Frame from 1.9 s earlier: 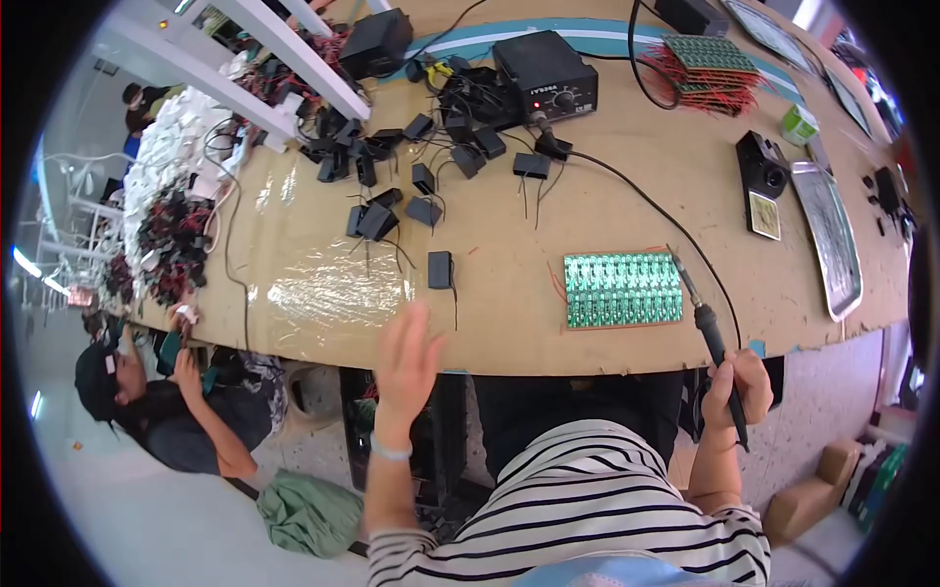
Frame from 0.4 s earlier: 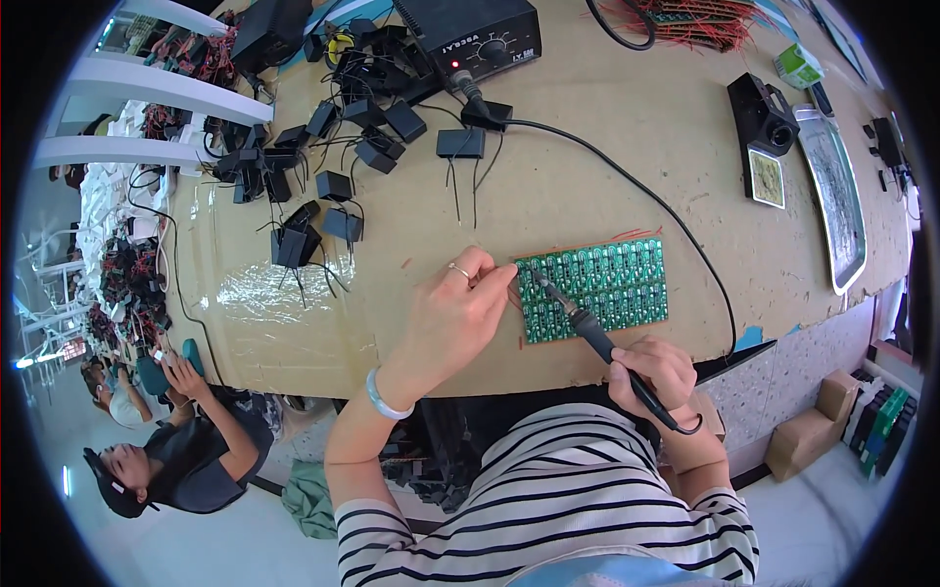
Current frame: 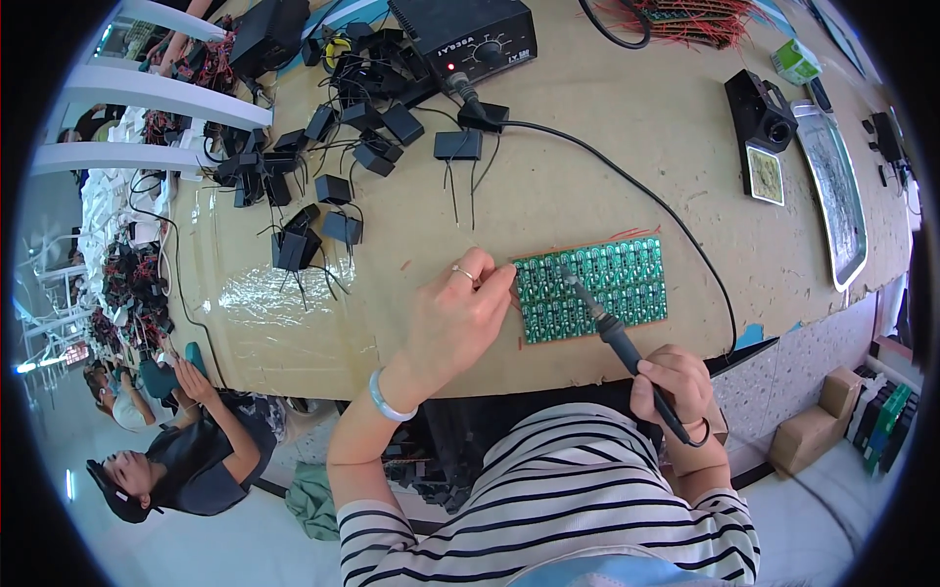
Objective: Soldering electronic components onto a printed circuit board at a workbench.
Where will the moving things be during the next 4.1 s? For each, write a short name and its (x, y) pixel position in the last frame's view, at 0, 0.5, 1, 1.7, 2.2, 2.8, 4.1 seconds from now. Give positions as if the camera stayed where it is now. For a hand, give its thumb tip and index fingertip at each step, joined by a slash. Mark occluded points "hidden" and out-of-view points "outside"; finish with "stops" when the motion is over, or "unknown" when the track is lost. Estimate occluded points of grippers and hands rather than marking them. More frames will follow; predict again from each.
soldering iron: (621, 345) (616, 350) (657, 351) (676, 363) (665, 364) (642, 368) (681, 363)
green circuit board panel: (590, 291) (590, 291) (622, 301) stops
black box capacitor with leads: hidden hidden (453, 301) (467, 292) hidden hidden (484, 336)
left hand: (500, 290)/(509, 271) (502, 283)/(506, 270) (541, 305)/(539, 279) (509, 330)/(515, 312) (514, 318)/(523, 308) (552, 327)/(554, 321) (547, 327)/(549, 320)
right hand: (632, 370)/(641, 363) (636, 372)/(642, 368) (668, 376)/(678, 373) (687, 387)/(698, 382) (679, 387)/(691, 382) (664, 386)/(672, 381) (697, 388)/(707, 381)

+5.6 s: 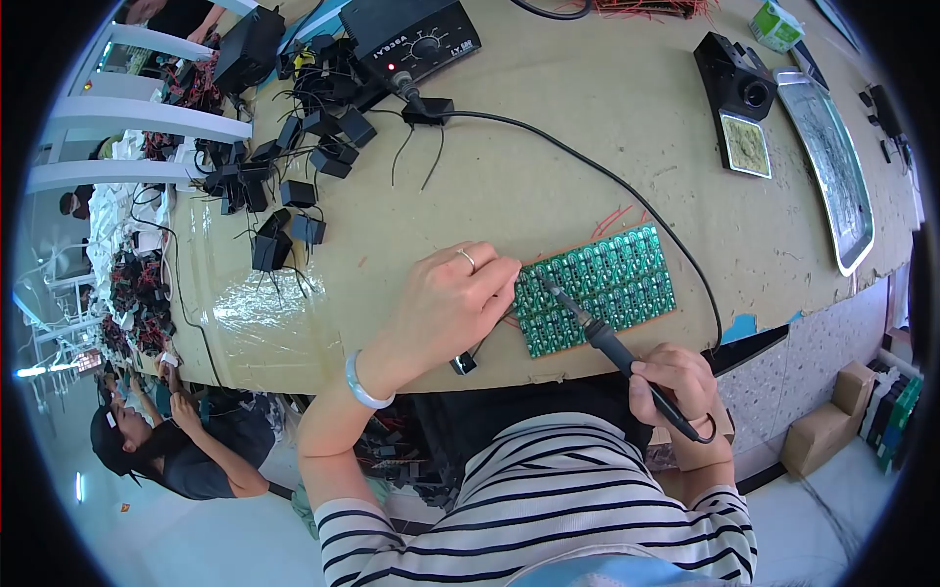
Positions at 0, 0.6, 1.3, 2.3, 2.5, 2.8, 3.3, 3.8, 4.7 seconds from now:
soldering iron: (611, 346) (606, 349) hidden (599, 360) (628, 362) (637, 360) (641, 362) (644, 372) (612, 372)

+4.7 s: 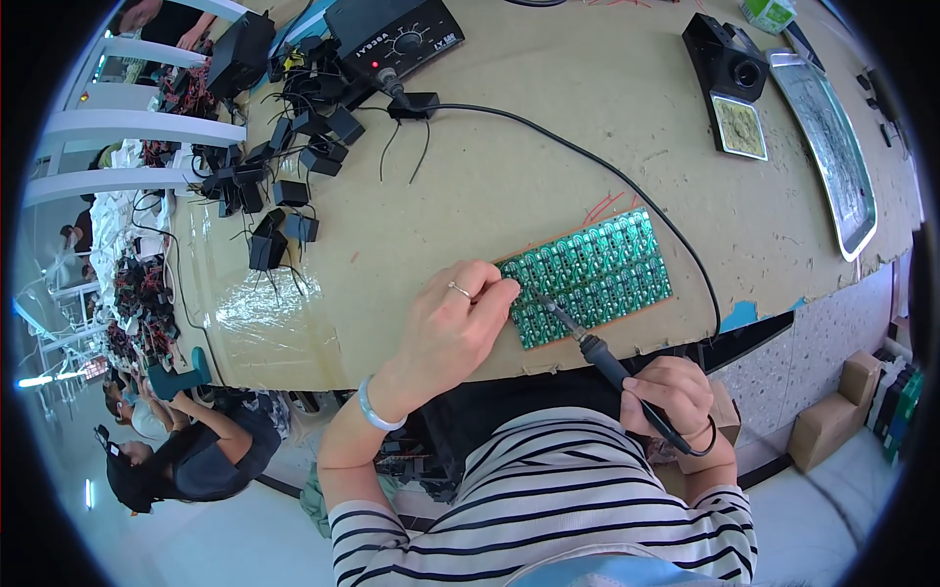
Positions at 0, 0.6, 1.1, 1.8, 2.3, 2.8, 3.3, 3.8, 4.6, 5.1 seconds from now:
soldering iron: (607, 362) (632, 366) (634, 365) (642, 366) (642, 364) (625, 346) (612, 339) (600, 348) (635, 360) (639, 361)
black box capacitor with leads: (413, 106) (413, 106) (413, 106) (413, 106) (381, 142) hidden hidden hidden hidden (457, 233)
left hand: (499, 304)/(507, 289) (502, 305)/(509, 293) (503, 304)/(509, 294) (369, 182)/(413, 140) (412, 194)/(418, 184) (507, 257)/(512, 250) (516, 263)/(519, 255) (517, 267)/(520, 258) (512, 264)/(515, 255) (485, 269)/(484, 215)
right hand: (625, 386)/(631, 380) (640, 397)/(654, 391) (648, 394)/(659, 389) (656, 397)/(669, 393) (657, 392)/(669, 387) (638, 371)/(650, 367) (624, 366)/(635, 359) (613, 377)/(614, 375) (642, 387)/(655, 385) (648, 389)/(661, 385)

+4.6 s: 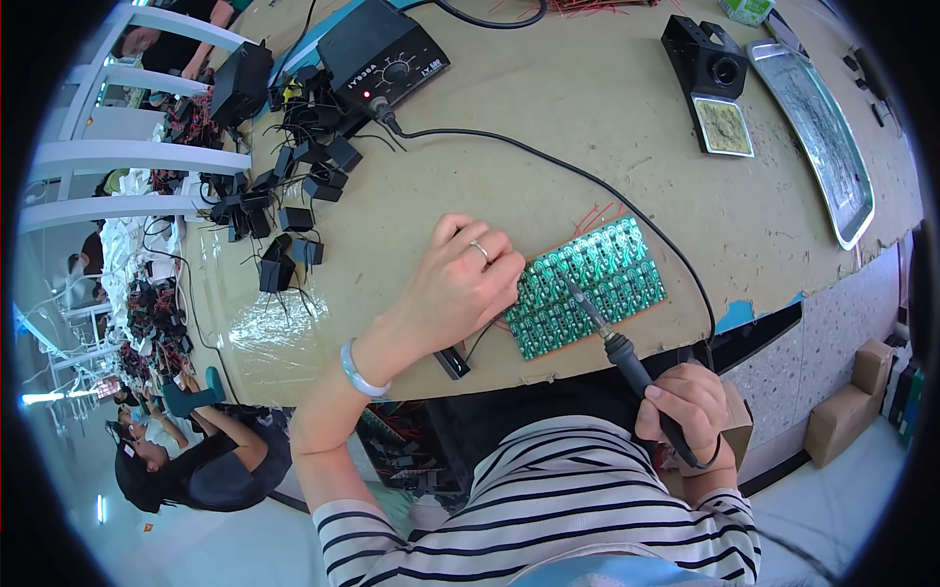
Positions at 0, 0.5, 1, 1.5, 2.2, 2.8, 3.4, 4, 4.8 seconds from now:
soldering iron: (630, 365) (634, 366) (629, 374) (616, 371) (626, 386) (640, 375) (651, 359) (652, 343) (660, 364)
black box capacitor with leads: hidden (453, 251) (448, 260) (444, 268) (450, 273) (437, 272) (450, 282) stops
bunch of black capacitors: (314, 120) (314, 120) (314, 120) (314, 120) (314, 120) (314, 120) (326, 123) (359, 225) (338, 228)
left hand: (508, 278)/(510, 269) (480, 284)/(475, 234) (498, 299)/(526, 286) (517, 300)/(526, 292) (516, 302)/(526, 291) (510, 306)/(521, 292) (251, 92)/(274, 81) (331, 190)/(342, 172) (416, 228)/(406, 216)
right hand: (640, 392)/(650, 389) (645, 393)/(655, 389) (643, 396)/(647, 393) (632, 394)/(634, 390) (632, 412)/(641, 406) (647, 401)/(658, 398) (665, 388)/(671, 388) (667, 373)/(674, 369) (673, 392)/(681, 391)

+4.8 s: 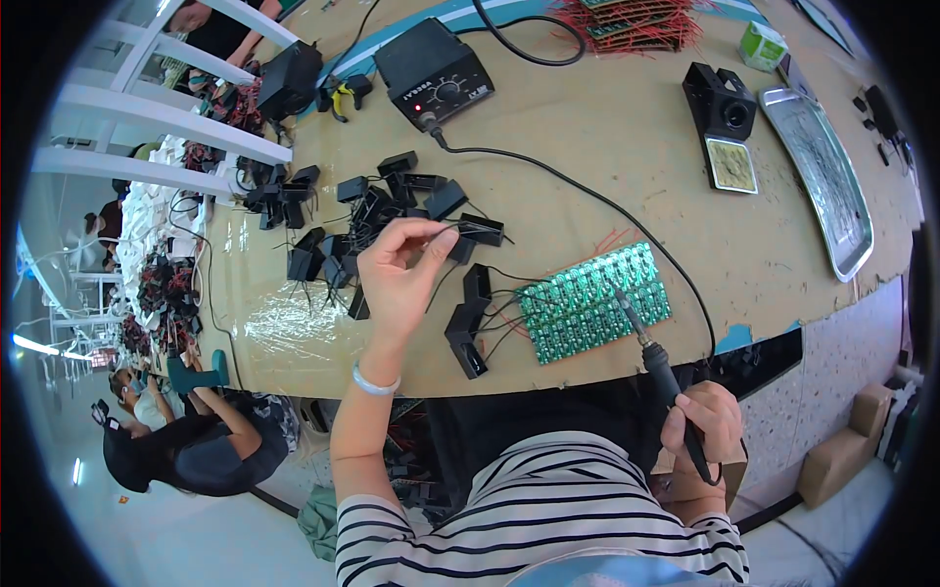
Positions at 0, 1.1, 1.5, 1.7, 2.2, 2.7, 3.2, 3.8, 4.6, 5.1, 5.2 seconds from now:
soldering iron: (664, 376) (633, 359) (622, 358) (617, 361) (667, 364) (658, 372) (655, 375) (641, 374) (622, 380) (679, 366) (696, 349)
left hand: (451, 236)/(444, 224) (548, 285)/(546, 280) (553, 287)/(553, 280) (553, 284)/(547, 282) (549, 283)/(545, 283) (540, 288)/(543, 271) (504, 263)/(513, 251) (543, 301)/(548, 290) (545, 311)/(547, 301) stops
right hand: (674, 402)/(682, 401) (643, 381)/(653, 374) (636, 382)/(640, 376) (627, 389)/(630, 388) (676, 390)/(687, 385) (666, 398)/(677, 392) (662, 402)/(674, 396) (652, 398)/(660, 393) (631, 406)/(634, 403) (684, 395)/(697, 388) (708, 385)/(715, 371)

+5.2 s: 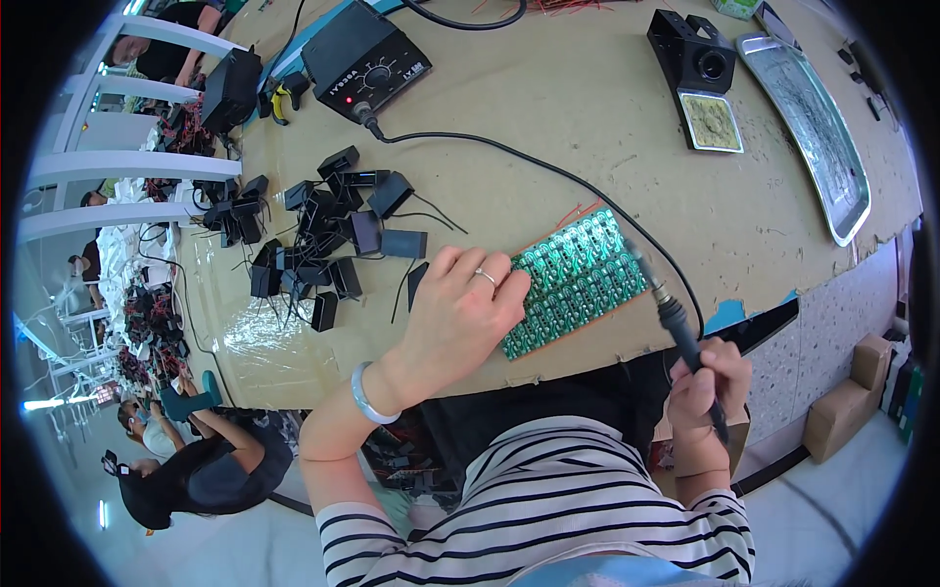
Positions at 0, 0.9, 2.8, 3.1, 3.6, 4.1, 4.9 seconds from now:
soldering iron: (681, 332) (681, 337) (637, 348) (645, 351) (659, 353) (630, 357) (621, 366)
black box capacitor with leads: (404, 244) (404, 244) (428, 218) (445, 207) (447, 218) (449, 230) (452, 234)
left hand: (509, 304)/(508, 288) (352, 241)/(343, 212) (497, 268)/(503, 252) (507, 258)/(504, 243) (505, 185)/(494, 173) (524, 278)/(531, 267) (526, 283)/(530, 270)
right hand: (696, 372)/(704, 355) (705, 370)/(705, 355) (645, 378)/(658, 370) (656, 380)/(667, 376) (667, 383)/(680, 378) (643, 383)/(652, 378) (631, 392)/(636, 388)

